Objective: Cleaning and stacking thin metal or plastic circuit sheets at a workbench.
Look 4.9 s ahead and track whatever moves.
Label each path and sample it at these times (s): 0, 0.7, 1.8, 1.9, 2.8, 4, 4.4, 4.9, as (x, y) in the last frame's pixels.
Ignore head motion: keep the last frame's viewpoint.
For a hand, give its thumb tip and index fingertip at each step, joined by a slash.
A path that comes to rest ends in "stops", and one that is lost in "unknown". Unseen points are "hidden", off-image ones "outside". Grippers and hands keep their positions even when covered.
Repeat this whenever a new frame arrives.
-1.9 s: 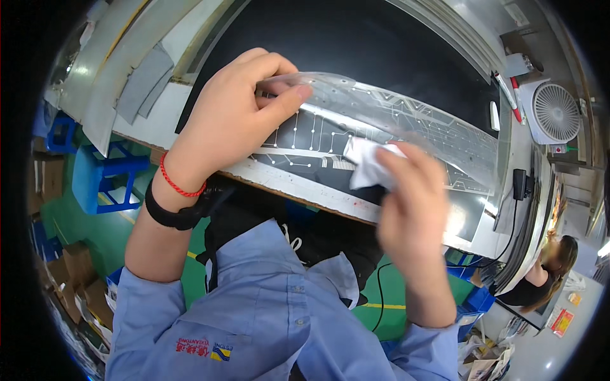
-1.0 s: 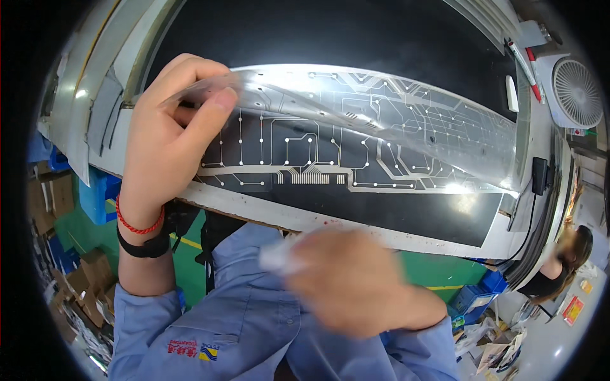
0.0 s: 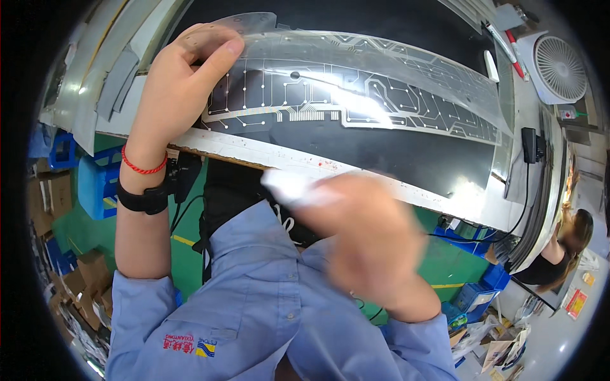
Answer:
clear keyboard circuit sheet: (355, 84) (361, 81) (361, 76) (363, 74) (356, 54) (343, 57) stops
white wiping cloth: (295, 189) (307, 190) (368, 164) (367, 160) (377, 100) (369, 236) (382, 267) (480, 169)
left hand: (237, 48)/(235, 45) (236, 43)/(236, 43) (237, 47)/(238, 47) (234, 47)/(238, 48) (222, 36)/(229, 42) (221, 62)/(239, 48) (125, 74)/(137, 32) (227, 136)/(203, 40)
right hand: (332, 219)/(311, 194) (343, 225)/(324, 202) (366, 133)/(384, 126) (375, 119)/(384, 119) (373, 133)/(367, 102) (366, 191)/(356, 171) (387, 214)/(385, 213) (489, 167)/(493, 153)

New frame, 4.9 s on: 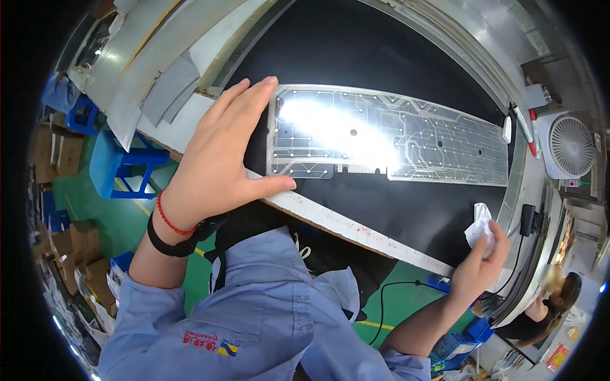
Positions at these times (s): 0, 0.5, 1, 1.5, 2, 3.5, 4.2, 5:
clear keyboard circuit sheet: (396, 138) (396, 138) (396, 138) (389, 127) (396, 138) (347, 156) (521, 199) (534, 259)
white wiping cloth: (480, 229) (452, 176) (485, 194) stops
left hand: (276, 180)/(273, 85) (266, 236)/(268, 204) (257, 225)/(265, 200) (230, 226)/(249, 209) (262, 162)/(265, 120) (179, 119)/(191, 102) (210, 122)/(255, 91) (290, 123)/(323, 103)
right hand: (486, 239)/(492, 227) (455, 199)/(455, 173) (296, 188)/(328, 137) (366, 134)/(388, 111) (382, 168)/(391, 149) (486, 192)/(497, 177) (540, 305)/(542, 296) (517, 321)/(518, 316)

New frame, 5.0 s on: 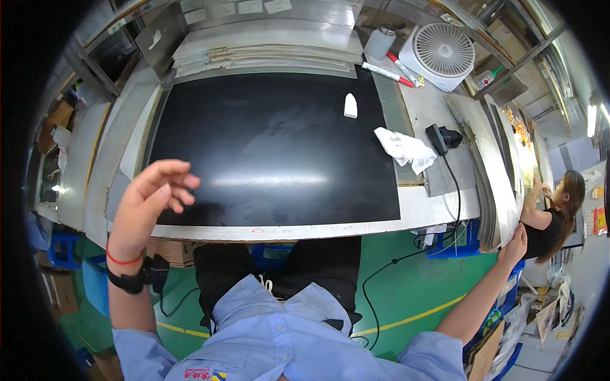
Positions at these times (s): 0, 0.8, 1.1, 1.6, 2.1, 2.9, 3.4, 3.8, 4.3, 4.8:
white wiping cloth: (406, 150) (377, 145) (361, 96) (288, 266) (290, 218) (240, 253) (270, 274) (294, 225) (250, 293) (234, 281)
small white eraser block: (351, 106) (354, 108) (294, 79) (159, 207) (167, 233) (179, 258) (188, 273) (168, 251) (130, 220) (172, 152)
left hand: (169, 184)/(186, 164) (339, 108)/(351, 103) (285, 91)/(290, 75) (156, 217)/(161, 190) (157, 219)/(175, 203) (204, 245)/(222, 249) (168, 255)/(184, 263) (152, 243)/(167, 244) (121, 228)/(129, 221) (163, 160)/(166, 155)
right hand: (521, 227)/(519, 222) (396, 156)/(408, 137) (375, 99)/(378, 88) (301, 265)/(292, 263) (296, 244)/(280, 240) (242, 295)/(210, 293) (264, 307)/(238, 304) (288, 267)/(263, 262) (258, 300)/(241, 296) (253, 288)/(241, 284)

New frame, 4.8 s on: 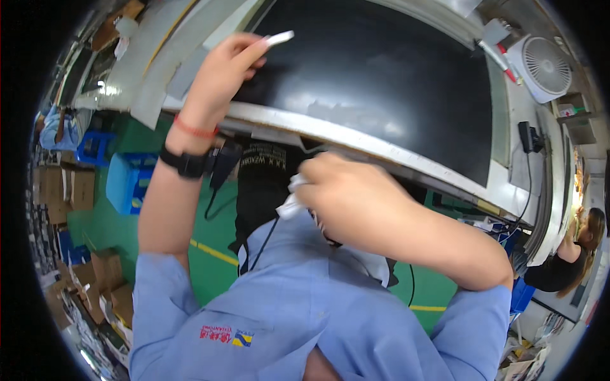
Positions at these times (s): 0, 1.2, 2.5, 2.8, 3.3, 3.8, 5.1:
white wiping cloth: (293, 198) (500, 74) stops
small white eraser block: (278, 39) hidden (319, 57) (319, 57) (415, 44) (502, 111) (502, 111)
stack of translucent circuit sheets: (176, 43) (176, 43) (176, 43) (185, 48) (145, 14) (365, 76) (378, 98)
left hand: (263, 45)/(264, 45) (265, 220)/(274, 201) (133, 129)/(152, 119) (131, 100)/(138, 96) (105, 135)/(108, 126) (252, 42)/(268, 30) (277, 50)/(292, 35)
right hand: (325, 207)/(311, 199) (342, 215)/(342, 201) (378, 205)/(380, 192) (362, 119)/(353, 98) (413, 55)/(425, 53) (538, 86)/(535, 80) (351, 60)/(361, 45)

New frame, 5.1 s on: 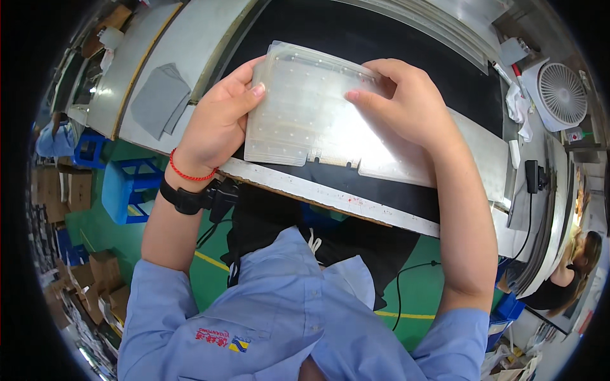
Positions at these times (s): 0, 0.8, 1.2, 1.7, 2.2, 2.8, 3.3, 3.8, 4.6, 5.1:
left hand: (263, 84)/(284, 60) (260, 78)/(282, 64) (259, 76)/(279, 62) (258, 79)/(278, 61) (255, 76)/(279, 62) (254, 78)/(279, 62) (252, 76)/(277, 60) (252, 75)/(276, 57) (245, 71)/(276, 59) (248, 77)/(274, 58)
right hand: (353, 96)/(366, 73) (352, 92)/(367, 77) (351, 94)/(368, 82) (354, 88)/(373, 82) (354, 91)/(372, 82) (356, 87)/(375, 79) (353, 91)/(370, 78) (365, 103)/(388, 93) stops

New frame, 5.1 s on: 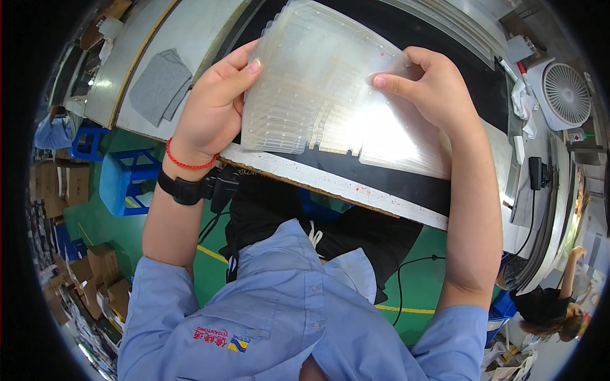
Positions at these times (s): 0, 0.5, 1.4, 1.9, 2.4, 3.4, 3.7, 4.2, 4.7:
left hand: (254, 60)/(281, 42) (253, 55)/(279, 42) (254, 53)/(281, 43) (241, 51)/(271, 37) (248, 54)/(278, 40) stops
right hand: (373, 87)/(398, 80) (377, 83)/(399, 78) (376, 83)/(398, 76) (374, 81)/(397, 75) (379, 76)/(401, 71) (378, 74)/(403, 68) (376, 75)/(397, 69) (378, 71)/(402, 67) (379, 74)/(403, 69)

